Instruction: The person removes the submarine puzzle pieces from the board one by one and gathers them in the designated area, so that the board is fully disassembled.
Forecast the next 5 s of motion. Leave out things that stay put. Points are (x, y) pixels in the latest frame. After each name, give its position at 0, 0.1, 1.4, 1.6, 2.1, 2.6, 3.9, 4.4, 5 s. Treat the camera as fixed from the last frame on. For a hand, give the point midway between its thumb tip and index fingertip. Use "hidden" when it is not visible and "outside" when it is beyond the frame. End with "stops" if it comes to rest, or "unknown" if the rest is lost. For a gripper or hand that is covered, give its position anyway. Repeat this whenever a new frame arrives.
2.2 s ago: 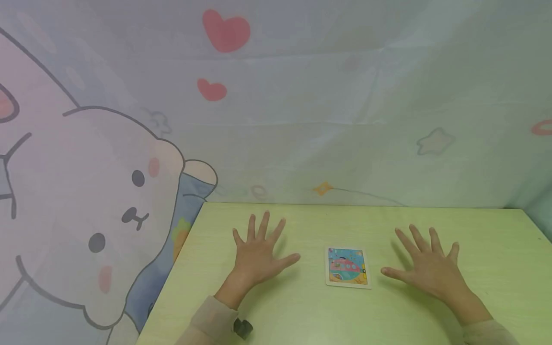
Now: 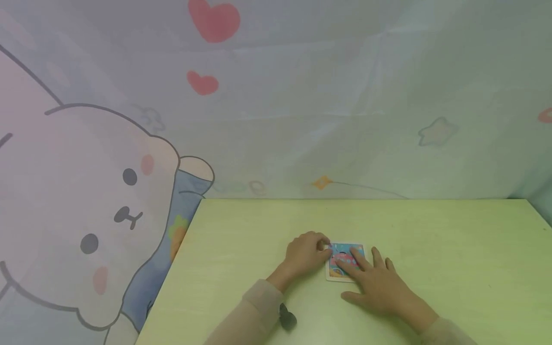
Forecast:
blue corner puzzle piece: (335, 248) (335, 248) (334, 248) (331, 246) (292, 240) (256, 240) (266, 244) stops
left hand: (325, 243) (326, 243) (326, 242) (321, 241) (286, 233) (253, 233) (274, 235) (309, 246) (324, 252)

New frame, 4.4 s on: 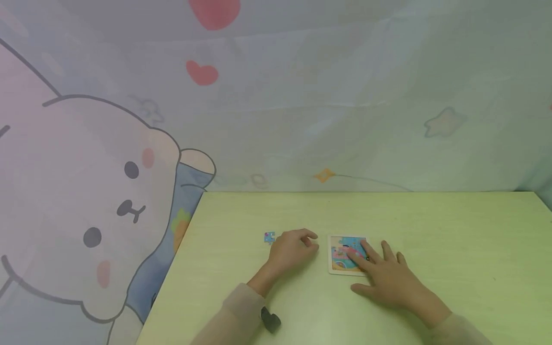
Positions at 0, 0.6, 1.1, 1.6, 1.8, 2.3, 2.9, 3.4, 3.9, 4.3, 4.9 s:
pink edge puzzle piece: (337, 253) (337, 253) (337, 252) (337, 252) (337, 250) (338, 250) (339, 249) (339, 247) (310, 249) (277, 253) (270, 252)
left hand: (312, 238) (328, 244) (328, 245) (329, 246) (329, 246) (330, 246) (330, 245) (329, 242) (303, 241) (271, 245) (264, 244)

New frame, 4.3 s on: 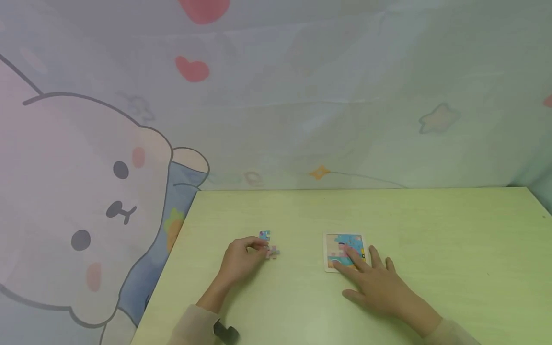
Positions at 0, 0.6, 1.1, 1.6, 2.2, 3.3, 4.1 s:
left hand: (266, 244) (259, 243) (262, 241) (294, 245) (321, 254) stops

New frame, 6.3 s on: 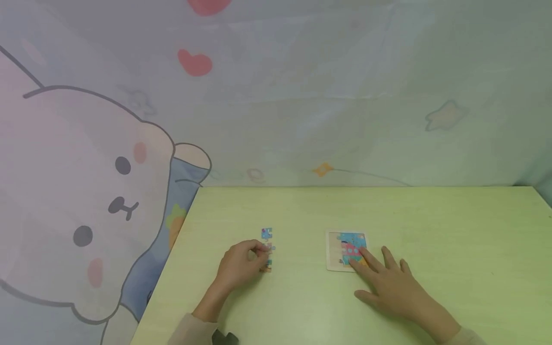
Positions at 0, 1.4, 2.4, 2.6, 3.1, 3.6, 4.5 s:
light blue edge puzzle piece: (347, 238) (347, 238) (348, 234) (348, 233) (347, 233) (348, 232) (294, 224)
left hand: (267, 249) (337, 231) (337, 232) (337, 232) (337, 232) (337, 230) (289, 220)
right hand: (346, 269) (344, 255) stops

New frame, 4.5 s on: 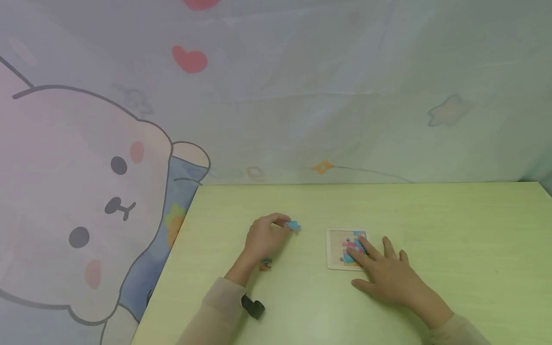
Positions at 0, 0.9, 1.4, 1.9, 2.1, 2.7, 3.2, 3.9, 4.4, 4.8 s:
left hand: (289, 221) (279, 224) (283, 221) (313, 230) (325, 233) (341, 236) stops

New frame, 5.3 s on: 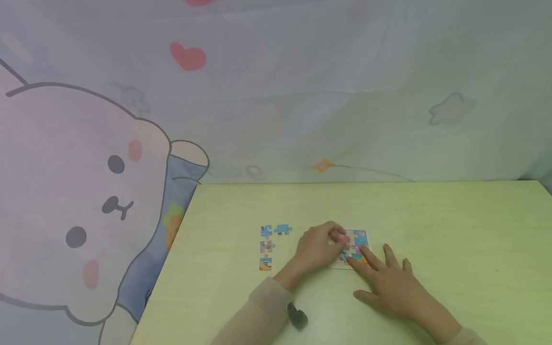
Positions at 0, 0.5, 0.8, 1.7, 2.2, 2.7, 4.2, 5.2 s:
pink center puzzle piece: (344, 240) (309, 240) (287, 244) stops
blue and yellow edge puzzle piece: (348, 257) (348, 257) (348, 257) (348, 257) (348, 257) (348, 257) (351, 256) (301, 258)
left hand: (338, 234) (307, 235) (288, 239) (283, 240) (308, 242) (334, 249) (340, 251) (293, 252)
right hand: (344, 268) (344, 268) (344, 268) (344, 268) (345, 268) (353, 270) stops

